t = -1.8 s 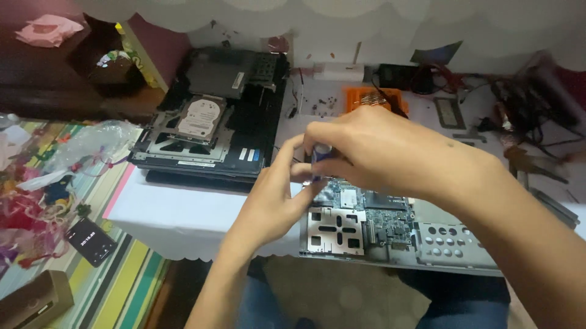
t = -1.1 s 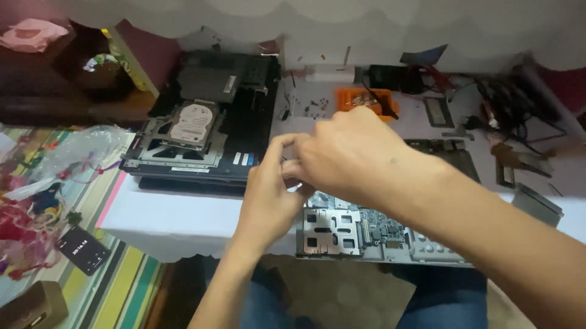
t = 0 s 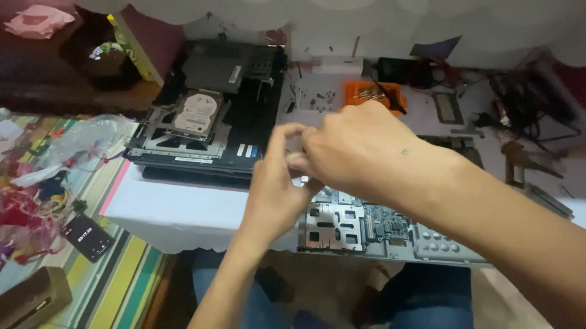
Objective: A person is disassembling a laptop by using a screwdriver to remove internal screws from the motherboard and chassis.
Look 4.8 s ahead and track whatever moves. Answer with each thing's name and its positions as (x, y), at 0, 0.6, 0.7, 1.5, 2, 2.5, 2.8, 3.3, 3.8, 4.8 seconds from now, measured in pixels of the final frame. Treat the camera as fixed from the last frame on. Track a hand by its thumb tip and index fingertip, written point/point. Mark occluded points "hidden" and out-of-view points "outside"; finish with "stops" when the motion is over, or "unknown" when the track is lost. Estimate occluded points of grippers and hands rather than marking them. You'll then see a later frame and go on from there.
left hand: (327, 184)/(309, 132) (320, 187)/(318, 133) (319, 186)/(308, 132) (324, 181)/(316, 138) (322, 182)/(321, 138) (320, 188)/(325, 153) (325, 182)/(329, 149) (332, 179)/(330, 155) (323, 179)/(326, 161) (321, 187)/(328, 149)
right hand: (292, 159)/(329, 153) (324, 167)/(315, 163) (318, 162)/(325, 155) (327, 163)/(313, 163) (289, 160)/(319, 152) (299, 169)/(317, 152) (305, 155)/(330, 151) (306, 180)/(325, 158) (323, 171)/(319, 161) (309, 164)/(328, 163)

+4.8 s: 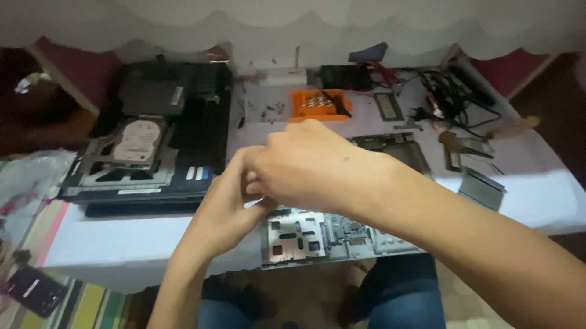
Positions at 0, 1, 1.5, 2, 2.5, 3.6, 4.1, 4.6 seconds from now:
blue-handled screwdriver: hidden hidden (254, 179) (292, 145) (377, 128) (304, 102) (299, 104) (323, 89)
left hand: (273, 203)/(274, 165) (276, 199)/(276, 173) (274, 199)/(274, 166) (257, 179)/(257, 147) (252, 116)/(248, 96) (254, 108)/(254, 93) (252, 104)/(253, 91) (279, 101)/(275, 90)
right hand: (257, 183)/(277, 178) (262, 186)/(262, 184) (238, 191)/(269, 172) (283, 137)/(287, 137) (405, 123)/(391, 122) (301, 110)/(301, 98) (295, 112)/(295, 100) (334, 82)/(328, 85)

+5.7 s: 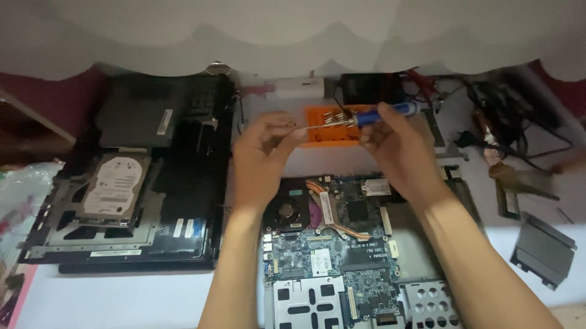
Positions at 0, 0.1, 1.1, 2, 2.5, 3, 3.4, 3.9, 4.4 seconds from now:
blue-handled screwdriver: (366, 118) (368, 118) (439, 137) (444, 316) outside outside outside outside outside
left hand: (306, 129)/(301, 119) (305, 129)/(298, 120) (246, 123)/(288, 103) outside/(399, 293) outside outside outside outside/(425, 324) outside
right hand: (384, 100)/(375, 114) (384, 100)/(375, 114) (453, 127)/(457, 143) (428, 320)/(431, 327) outside outside outside outside/(387, 297) outside

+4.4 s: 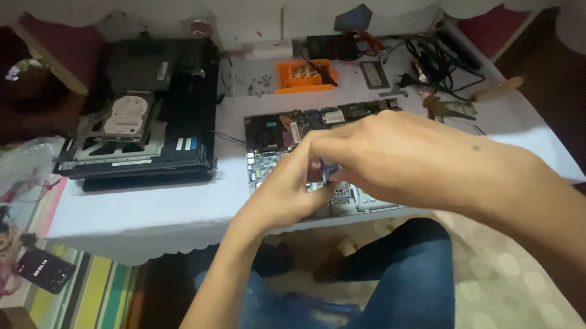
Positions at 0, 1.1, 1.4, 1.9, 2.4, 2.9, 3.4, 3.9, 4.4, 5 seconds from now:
blue-handled screwdriver: (327, 171) (338, 166) (338, 167) (339, 167) (338, 168) (337, 171) (336, 174) (336, 176) stops
left hand: (342, 185)/(345, 143) (356, 181)/(367, 163) (357, 179)/(360, 170) (361, 178)/(363, 170) (360, 185)/(369, 150) (351, 183)/(343, 137) (340, 196)/(348, 147) (347, 189)/(349, 157) (353, 187)/(350, 160) (344, 188)/(356, 175)
right hand: (343, 174)/(328, 169) (344, 174)/(337, 169) (345, 173)/(335, 167) (346, 171)/(339, 169) (347, 172)/(351, 174) (330, 168)/(346, 136) (363, 176)/(341, 165) (375, 168)/(342, 163) (371, 176)/(337, 171) (338, 189)/(349, 167)

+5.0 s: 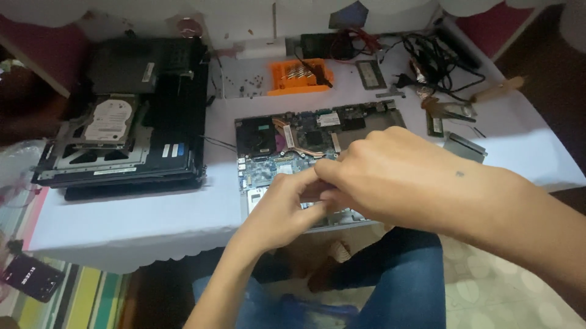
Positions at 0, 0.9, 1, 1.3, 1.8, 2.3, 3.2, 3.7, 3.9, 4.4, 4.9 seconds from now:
blue-handled screwdriver: (329, 190) (332, 190) (341, 190) (343, 91) (273, 75) (267, 76) (304, 54) (322, 52) (344, 49) (382, 137) (378, 155)
left hand: (336, 201)/(350, 186) (305, 187)/(323, 177) (304, 186)/(322, 174) (245, 115)/(257, 99) (213, 73)/(210, 63) (209, 60)/(204, 38) (250, 63)/(250, 59) (268, 73)/(271, 67) (285, 86)/(287, 77) (358, 179)/(362, 175) (359, 193)/(365, 190)
right hand: (330, 201)/(342, 178) (332, 202)/(333, 177) (339, 214)/(334, 202) (341, 94)/(341, 87) (266, 80)/(262, 67) (266, 83)/(258, 68) (309, 42)/(303, 47) (321, 43)/(319, 50) (340, 36)/(340, 46) (360, 141)/(373, 160) (358, 163)/(373, 179)

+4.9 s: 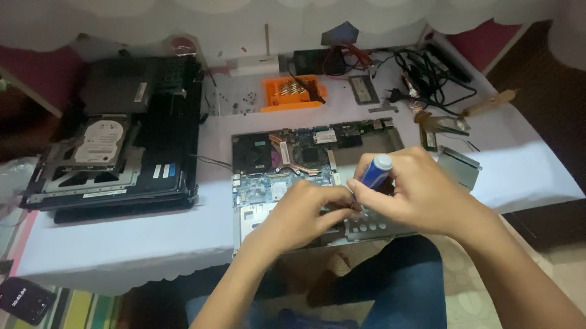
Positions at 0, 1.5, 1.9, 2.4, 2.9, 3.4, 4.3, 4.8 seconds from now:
blue-handled screwdriver: (371, 178) (363, 191) (360, 197) (359, 199) (357, 201) (355, 202) (356, 205) (357, 207)
left hand: (353, 215)/(359, 211) (359, 213)/(359, 178) (371, 219)/(355, 168) (369, 221)/(361, 169) (364, 224)/(365, 182) (371, 230)/(370, 177) (364, 224)/(375, 182) (367, 223)/(367, 209)
right hand: (351, 187)/(366, 203) (356, 211)/(349, 172) (357, 217)/(338, 164) (344, 198)/(368, 182) (339, 207)/(355, 175) (351, 219)/(358, 193) (372, 211)/(365, 205) (359, 220)/(372, 192)

